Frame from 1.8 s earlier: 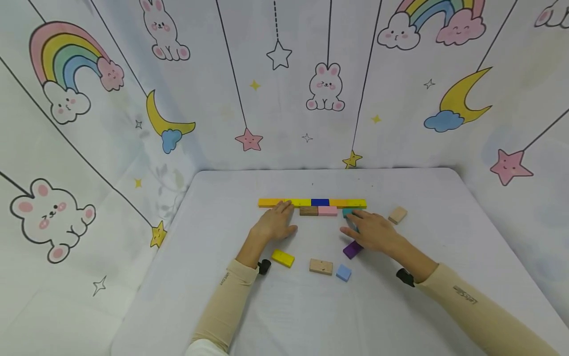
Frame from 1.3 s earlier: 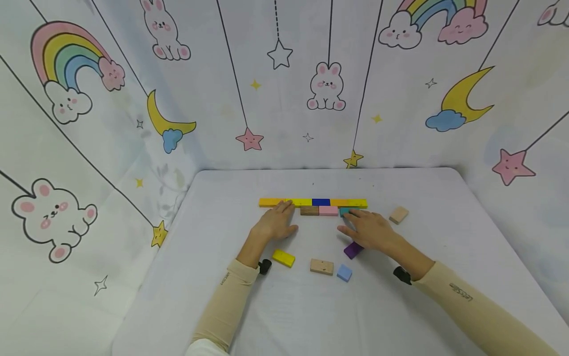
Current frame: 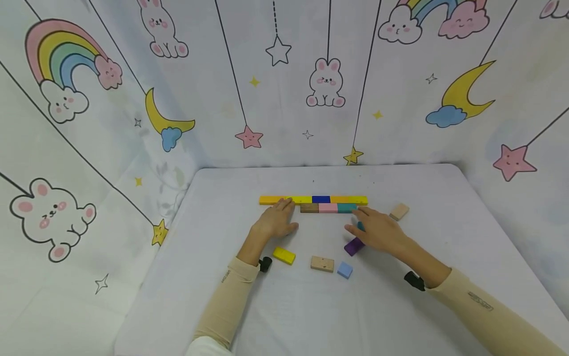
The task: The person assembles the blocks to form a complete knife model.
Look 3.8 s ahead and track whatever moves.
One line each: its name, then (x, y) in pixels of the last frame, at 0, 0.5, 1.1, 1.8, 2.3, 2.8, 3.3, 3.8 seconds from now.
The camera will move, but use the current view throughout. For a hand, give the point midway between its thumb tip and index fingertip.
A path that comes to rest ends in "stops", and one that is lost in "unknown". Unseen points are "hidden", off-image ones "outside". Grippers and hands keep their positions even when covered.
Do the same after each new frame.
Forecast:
small teal-blue square block: (361, 226) (363, 227) (362, 223) (362, 212) (361, 209) stops
right hand: (353, 221) (361, 236) (362, 234) (362, 227) (361, 223) stops

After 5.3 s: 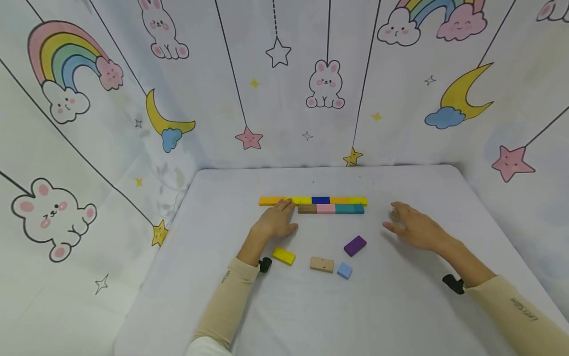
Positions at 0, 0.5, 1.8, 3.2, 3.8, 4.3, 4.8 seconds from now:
plain light wooden block: (395, 214) (397, 213) (387, 216) (365, 222) (355, 223) (350, 222) (344, 220)
right hand: (391, 216) (398, 220) (391, 230) (369, 238) (357, 239) (353, 239) (347, 239)

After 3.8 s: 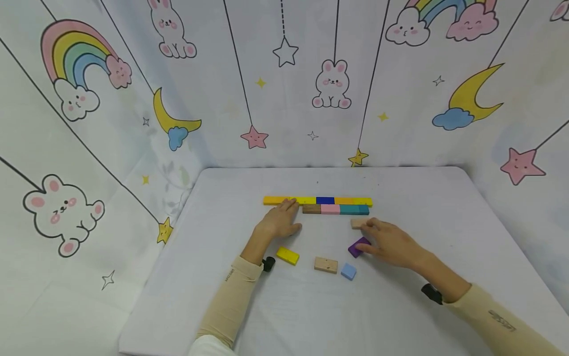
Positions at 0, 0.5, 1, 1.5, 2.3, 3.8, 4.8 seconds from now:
plain light wooden block: (360, 223) (355, 222) (350, 221) (342, 221) (328, 219) (312, 216) (310, 215)
right hand: (362, 240) (358, 240) (352, 240) (344, 238) (330, 236) (312, 231) (310, 230)

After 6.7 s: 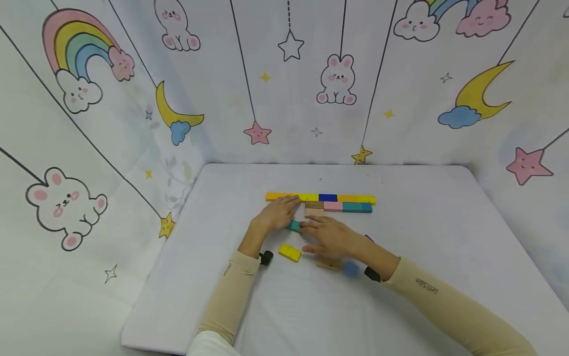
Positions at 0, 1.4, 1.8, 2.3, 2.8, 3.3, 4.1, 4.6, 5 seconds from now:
teal rectangular block: (294, 226) (308, 226) (316, 227) (323, 226) (327, 226) (330, 224) (335, 222) (334, 217) (334, 214)
right hand: (303, 240) (318, 240) (324, 239) (330, 239) (334, 238) unknown

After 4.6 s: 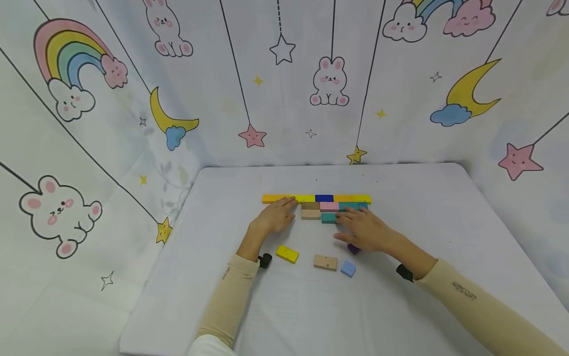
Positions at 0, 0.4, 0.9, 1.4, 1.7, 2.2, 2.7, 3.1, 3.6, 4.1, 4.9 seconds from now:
purple rectangular block: (354, 248) (354, 248) (354, 248) (354, 248) (354, 248) (354, 248) (354, 248) (358, 244) (356, 242) (354, 236) (354, 226)
right hand: (338, 230) (337, 227) (336, 226) (337, 224) (337, 224) (345, 235) (355, 250) (362, 257) (361, 258) (357, 255) (355, 243)

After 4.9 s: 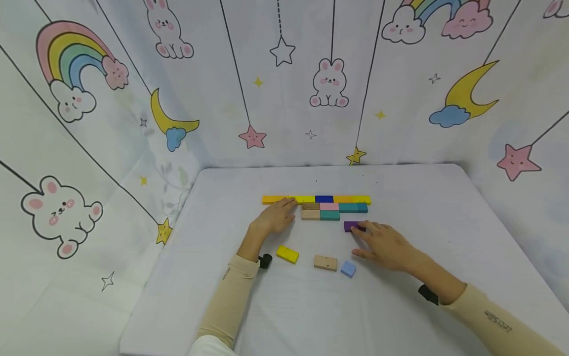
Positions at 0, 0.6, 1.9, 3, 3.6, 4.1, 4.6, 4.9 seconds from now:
purple rectangular block: (354, 226) (352, 221) (349, 215) stops
right hand: (355, 243) (353, 237) (350, 230) (347, 229) (338, 248) (333, 265) (332, 278) (332, 281)

